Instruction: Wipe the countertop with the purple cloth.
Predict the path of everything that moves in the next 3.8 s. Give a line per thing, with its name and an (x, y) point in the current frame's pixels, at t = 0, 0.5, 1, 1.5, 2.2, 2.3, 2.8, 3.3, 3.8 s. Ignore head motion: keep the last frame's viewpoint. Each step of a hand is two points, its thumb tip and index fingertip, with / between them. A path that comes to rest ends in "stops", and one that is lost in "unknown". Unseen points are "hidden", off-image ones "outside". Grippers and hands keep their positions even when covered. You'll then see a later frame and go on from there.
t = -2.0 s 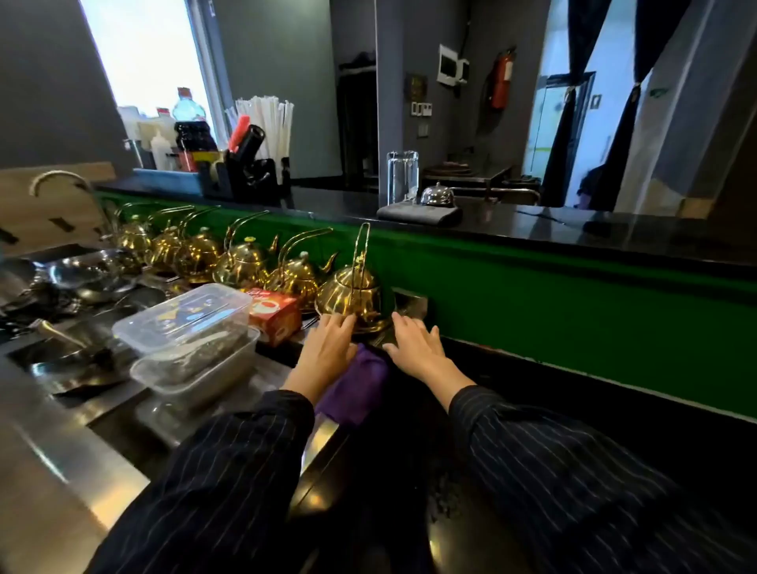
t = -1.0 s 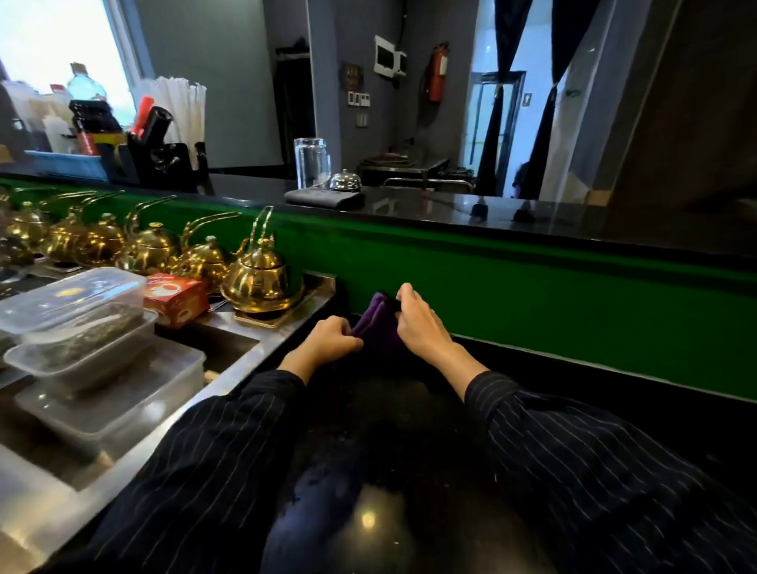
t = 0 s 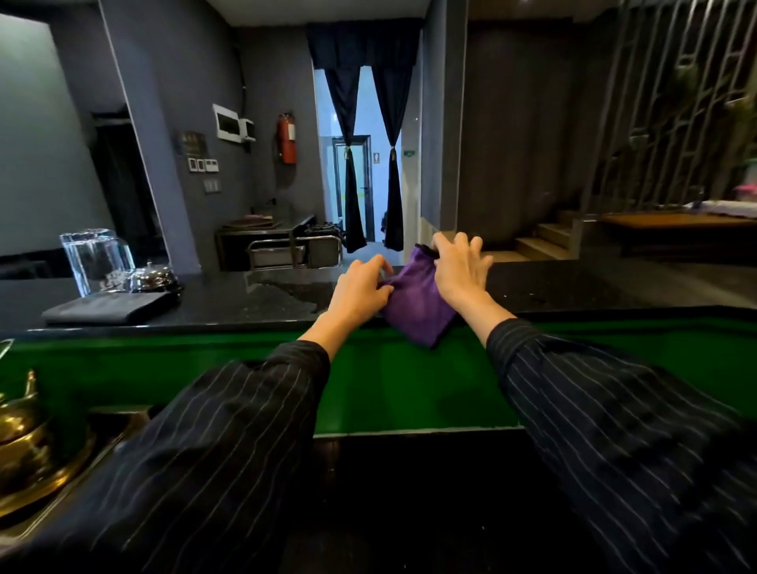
purple cloth: (416, 298) (430, 296) (409, 285) (402, 285) (372, 281) (359, 285) (313, 280) (332, 284) (304, 283)
left hand: (391, 287)/(388, 273) (354, 288)/(357, 277) (354, 281)/(355, 274) (316, 321)/(276, 287) (313, 316)/(282, 292) (301, 309)/(286, 290) (297, 309)/(281, 287) (268, 304)/(268, 287) (241, 304)/(259, 292)
right hand: (445, 258)/(437, 244) (384, 288)/(411, 276) (370, 281)/(373, 271) (372, 287)/(392, 276) (340, 281)/(349, 272) (347, 284)/(350, 274) (312, 267)/(309, 265) (296, 285)/(298, 274) (296, 283)/(291, 274)

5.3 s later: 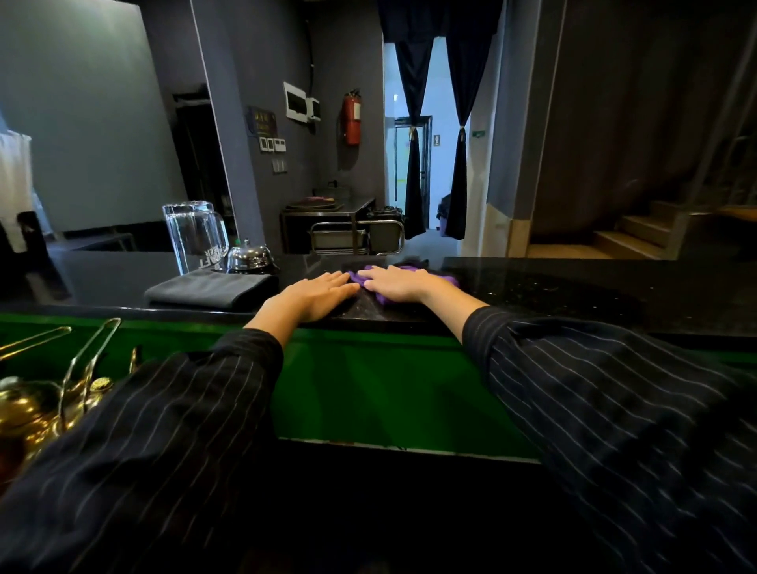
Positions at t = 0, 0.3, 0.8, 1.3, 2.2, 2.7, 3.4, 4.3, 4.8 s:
purple cloth: (402, 285) (455, 291) (394, 272) (446, 286) (447, 301) (661, 326) (666, 296) (638, 297) (643, 281)
left hand: (344, 292)/(354, 277) (365, 305)/(352, 295) (357, 310)/(350, 300) (375, 310)/(366, 300) (405, 335)/(379, 301) (583, 332)/(549, 292) (587, 309)/(570, 291) (562, 295)/(558, 288) (565, 295)/(556, 285)
right hand: (365, 282)/(360, 272) (418, 286)/(413, 276) (348, 269)/(355, 264) (412, 286)/(400, 275) (395, 296)/(389, 284) (608, 303)/(588, 291) (611, 285)/(601, 272) (591, 287)/(576, 273) (595, 272)/(601, 260)

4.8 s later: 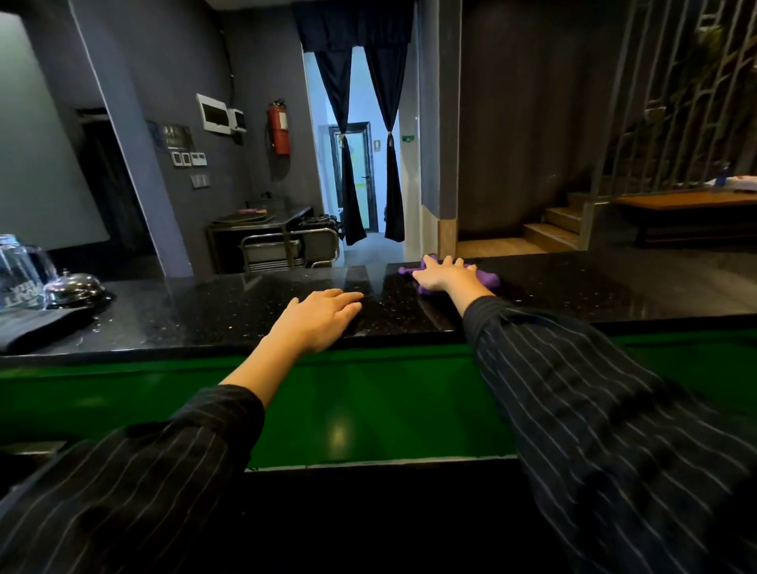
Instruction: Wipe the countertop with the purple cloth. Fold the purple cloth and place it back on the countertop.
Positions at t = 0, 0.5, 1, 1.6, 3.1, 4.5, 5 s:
purple cloth: (459, 279) (392, 288) (340, 279) (315, 290) (290, 305) (82, 480) outside
left hand: (358, 301)/(364, 291) (317, 299)/(323, 302) (243, 304)/(259, 294) (152, 316)/(178, 310) (125, 395)/(127, 330) (73, 461)/(80, 437) outside
right hand: (414, 275)/(429, 262) (374, 283)/(377, 270) (298, 275)/(319, 263) (276, 282)/(293, 271) (248, 302)/(265, 286) (110, 517)/(86, 404) outside

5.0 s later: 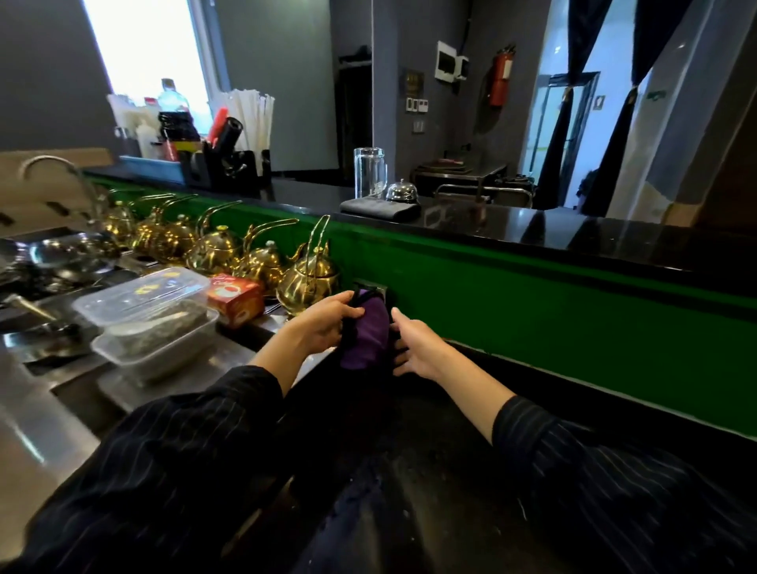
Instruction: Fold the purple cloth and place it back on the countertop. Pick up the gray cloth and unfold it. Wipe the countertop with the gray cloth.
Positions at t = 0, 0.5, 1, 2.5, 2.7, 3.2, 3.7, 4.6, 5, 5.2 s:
purple cloth: (367, 331) (327, 335) (311, 347) (310, 352) (310, 352) hidden hidden hidden hidden hidden
gray cloth: (380, 208) (380, 208) (380, 208) (386, 212) (408, 200) (634, 238) outside outside outside outside
left hand: (365, 315)/(368, 296) (317, 333)/(322, 325) (304, 342)/(295, 328) (364, 227)/(379, 205) (388, 215)/(389, 214) (606, 244)/(606, 239) outside outside outside outside
right hand: (389, 310)/(381, 331) (332, 334)/(333, 319) (313, 343)/(332, 326) (396, 215)/(399, 210) (421, 201)/(425, 198) (660, 201)/(665, 204) outside outside outside outside

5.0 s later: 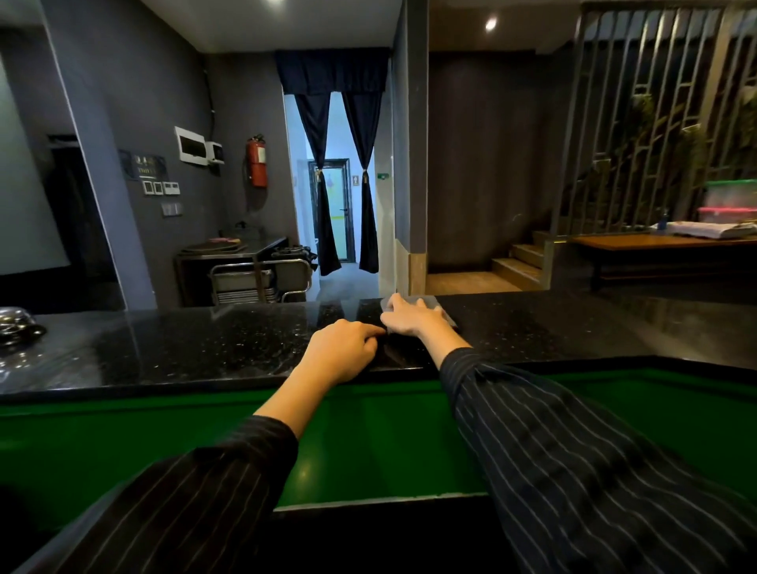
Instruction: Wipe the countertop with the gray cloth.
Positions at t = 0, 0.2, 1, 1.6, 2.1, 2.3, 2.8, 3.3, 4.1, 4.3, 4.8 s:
gray cloth: (420, 310) (413, 320) (405, 310) (372, 317) (301, 339) (356, 339) (145, 357) (280, 320) (261, 310) (178, 316) (133, 334)
left hand: (374, 333)/(388, 324) (383, 348)/(379, 333) (288, 387)/(301, 343) (284, 388)/(296, 345) (255, 393)/(265, 335) (123, 401)/(158, 354) (116, 393)/(137, 364) (15, 408)/(88, 363) (38, 402)/(90, 361) (61, 401)/(93, 361) (17, 406)/(51, 360)
right hand: (392, 322)/(396, 302) (390, 321)/(392, 308) (381, 311)/(386, 298) (358, 316)/(360, 307) (282, 340)/(287, 325) (338, 336)/(354, 322) (144, 377)/(152, 366) (260, 319)/(284, 309) (240, 308)/(264, 299) (158, 320)/(182, 307) (122, 333)/(138, 322)

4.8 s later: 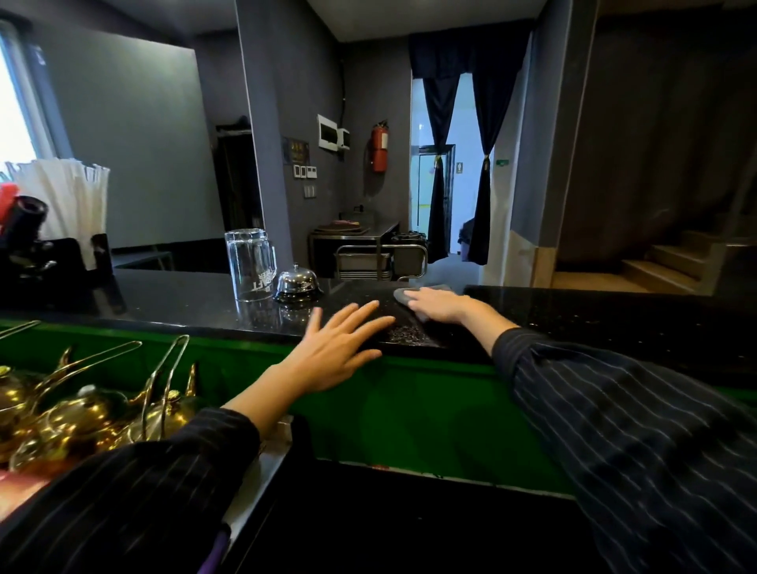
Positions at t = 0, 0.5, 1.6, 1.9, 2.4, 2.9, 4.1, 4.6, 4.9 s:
gray cloth: (426, 301) (392, 300) (407, 325) (407, 315) (503, 333) (501, 347) (573, 306) (625, 302) (560, 310)
left hand: (378, 353)/(390, 316) (353, 350)/(359, 317) (313, 377)/(322, 310) (312, 371)/(323, 305) (309, 377)/(329, 317) (422, 394)/(422, 318) (575, 349)/(554, 321) stops
right hand: (408, 299)/(405, 290) (362, 303)/(368, 291) (392, 324)/(383, 312) (373, 322)/(378, 303) (475, 321)/(469, 315) (472, 328)/(461, 323) (546, 312)/(538, 293) (595, 303)/(593, 289) (547, 320)/(531, 304)

